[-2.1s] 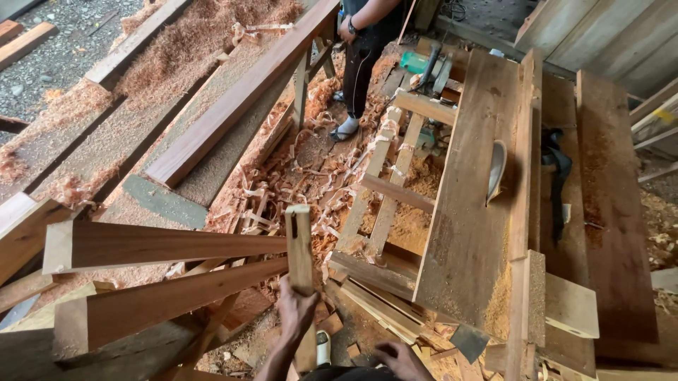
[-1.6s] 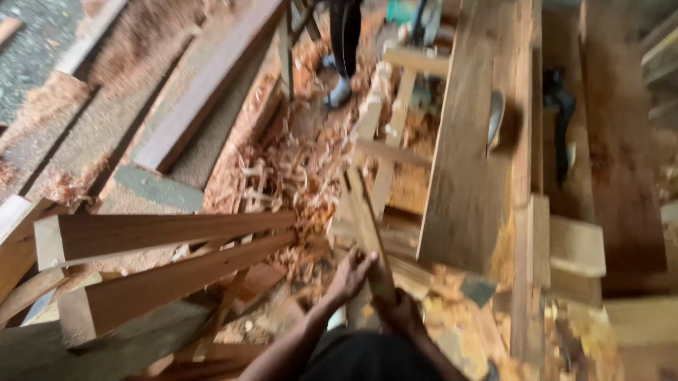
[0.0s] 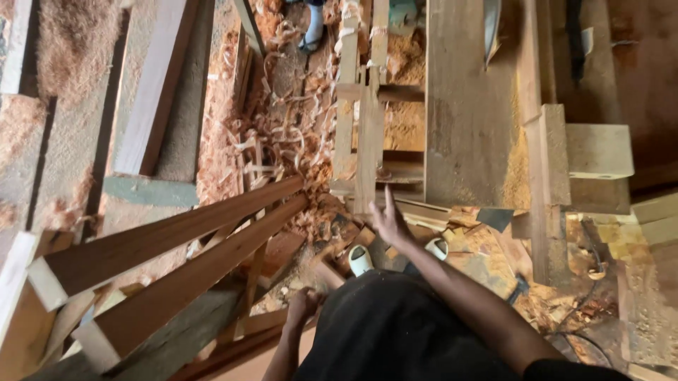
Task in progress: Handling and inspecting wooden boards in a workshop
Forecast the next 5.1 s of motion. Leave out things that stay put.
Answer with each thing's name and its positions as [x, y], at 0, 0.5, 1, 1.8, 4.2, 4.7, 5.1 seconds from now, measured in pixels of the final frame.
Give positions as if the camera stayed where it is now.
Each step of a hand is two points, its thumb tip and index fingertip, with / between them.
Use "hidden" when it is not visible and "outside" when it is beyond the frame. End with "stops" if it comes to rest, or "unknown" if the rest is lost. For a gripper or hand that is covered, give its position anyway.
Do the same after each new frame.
pale wooden rail with slotted end: [368, 143] [368, 143] [368, 143] [368, 143] [345, 216] [340, 280] [336, 323]
left hand: [320, 293]/[316, 290] [321, 282]/[306, 278] [327, 273]/[318, 273] [325, 269]/[319, 270] [369, 283]/[350, 273] unknown
right hand: [370, 203]/[389, 183] [393, 265]/[394, 266] [422, 262]/[423, 261] [420, 262]/[423, 264] [458, 302]/[460, 303] [456, 327]/[459, 325] [450, 309]/[452, 304]

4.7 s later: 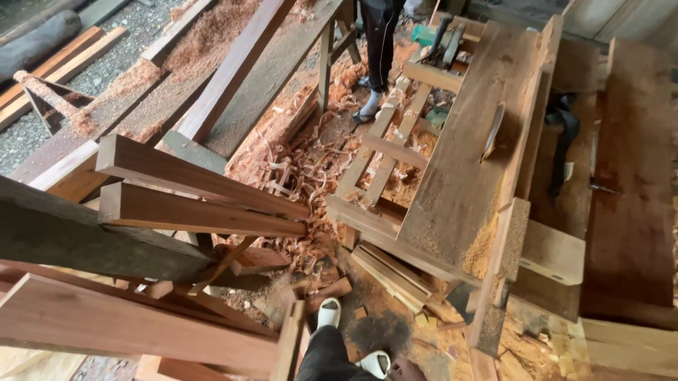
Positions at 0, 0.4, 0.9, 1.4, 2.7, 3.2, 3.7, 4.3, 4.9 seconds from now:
pale wooden rail with slotted end: [301, 289] [277, 333] [302, 253] [314, 210] stops
tan wooden rail with mortise slots: [389, 277] [389, 277] [389, 277] [389, 277] [389, 277] [388, 276] [385, 276] [341, 266] [392, 181]
right hand: [386, 371]/[389, 372] [388, 355]/[391, 352] [346, 330]/[352, 331] [367, 313]/[371, 312] [382, 280]/[391, 264] [388, 276]/[391, 270] [383, 285]/[387, 275] [344, 292]/[355, 275] [409, 234]/[407, 235]

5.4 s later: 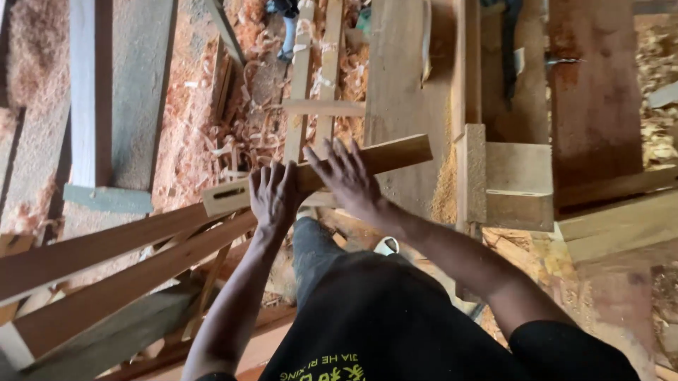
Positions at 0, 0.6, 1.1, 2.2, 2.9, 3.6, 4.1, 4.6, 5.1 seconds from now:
tan wooden rail with mortise slots: [318, 175] [308, 143] [325, 134] [346, 122] [346, 107] [351, 99] [350, 91] [352, 85] [354, 80]
left hand: [305, 189]/[290, 169] [296, 149]/[298, 143] [312, 150]/[315, 138] [337, 155]/[334, 139] [326, 139]/[313, 115] [327, 130]/[313, 109] [330, 125]/[318, 100] [330, 118]/[319, 95] [332, 113]/[321, 90]
right hand: [328, 186]/[311, 157] [333, 158]/[322, 144] [360, 174]/[368, 153] [347, 149]/[358, 118] [344, 135]/[362, 111] [352, 127]/[367, 102] [351, 120]/[367, 95] [353, 112]/[369, 91] [353, 106]/[370, 86]

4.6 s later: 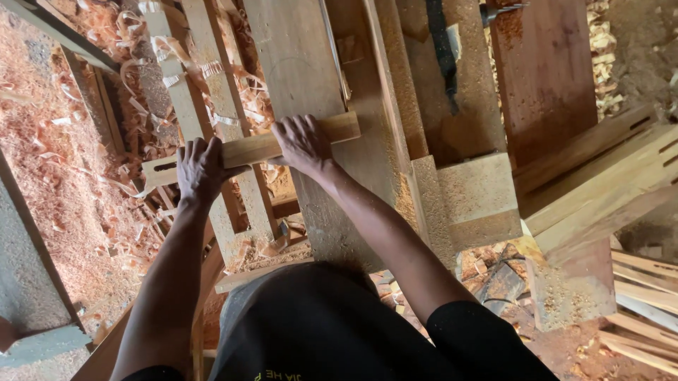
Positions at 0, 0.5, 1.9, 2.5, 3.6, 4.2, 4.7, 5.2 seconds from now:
tan wooden rail with mortise slots: [252, 149] [251, 144] [252, 144] [252, 142] [252, 140] [252, 137] [251, 134] [252, 131]
left hand: [244, 173]/[218, 153] [243, 167]/[217, 146] [242, 166]/[215, 146] [242, 165]/[213, 144] [244, 163]/[214, 141] [241, 160]/[213, 139] [241, 157]/[213, 137] [244, 154]/[213, 133]
right hand: [269, 161]/[278, 132] [265, 156]/[278, 125] [266, 153]/[278, 125] [270, 153]/[276, 122] [270, 152]/[276, 119] [269, 149]/[276, 116] [269, 146]/[276, 114] [268, 143]/[276, 113]

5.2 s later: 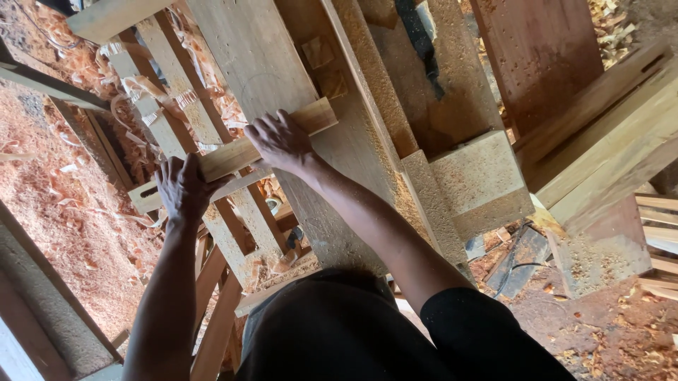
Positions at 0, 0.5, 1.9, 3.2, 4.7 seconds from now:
tan wooden rail with mortise slots: [233, 157] [233, 154] [231, 147] [227, 142] [224, 135]
left hand: [231, 180]/[196, 166] [227, 181]/[195, 163] [226, 174]/[193, 159] [223, 169]/[189, 153] [221, 161]/[187, 145]
right hand: [252, 165]/[252, 134] [251, 163]/[251, 130] [249, 156]/[248, 124] [247, 151]/[245, 118] [243, 144]/[243, 108]

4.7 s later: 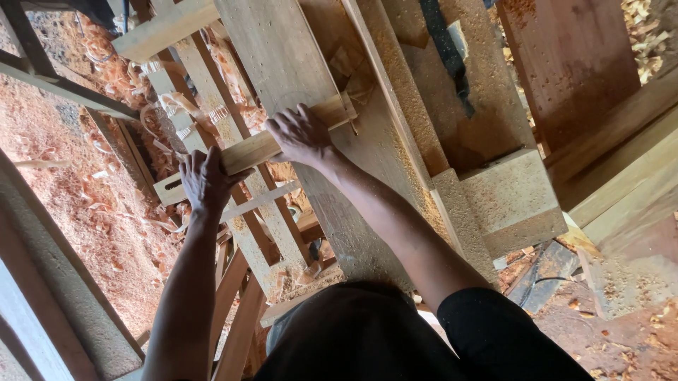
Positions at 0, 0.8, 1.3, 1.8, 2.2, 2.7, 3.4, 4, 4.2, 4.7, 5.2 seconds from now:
tan wooden rail with mortise slots: [253, 150] [253, 145] [248, 143] [124, 285] [255, 268] [268, 261] [268, 234] [274, 224] [275, 226] [268, 208] [266, 199]
left hand: [249, 175]/[218, 159] [249, 171]/[218, 155] [246, 170]/[213, 156] [209, 276]/[158, 273] [263, 307]/[234, 263] [278, 270]/[263, 246] [245, 264]/[219, 244] [254, 255]/[227, 228] [257, 252]/[229, 235] [267, 234]/[231, 209] [261, 221]/[233, 209]
right hand: [271, 160]/[272, 124] [270, 153]/[270, 119] [266, 153]/[262, 119] [230, 308]/[236, 260] [262, 373]/[262, 354] [273, 290]/[250, 273] [278, 245]/[282, 215] [287, 231]/[294, 205] [291, 233]/[291, 205] [281, 214]/[287, 187] [284, 206]/[289, 178]

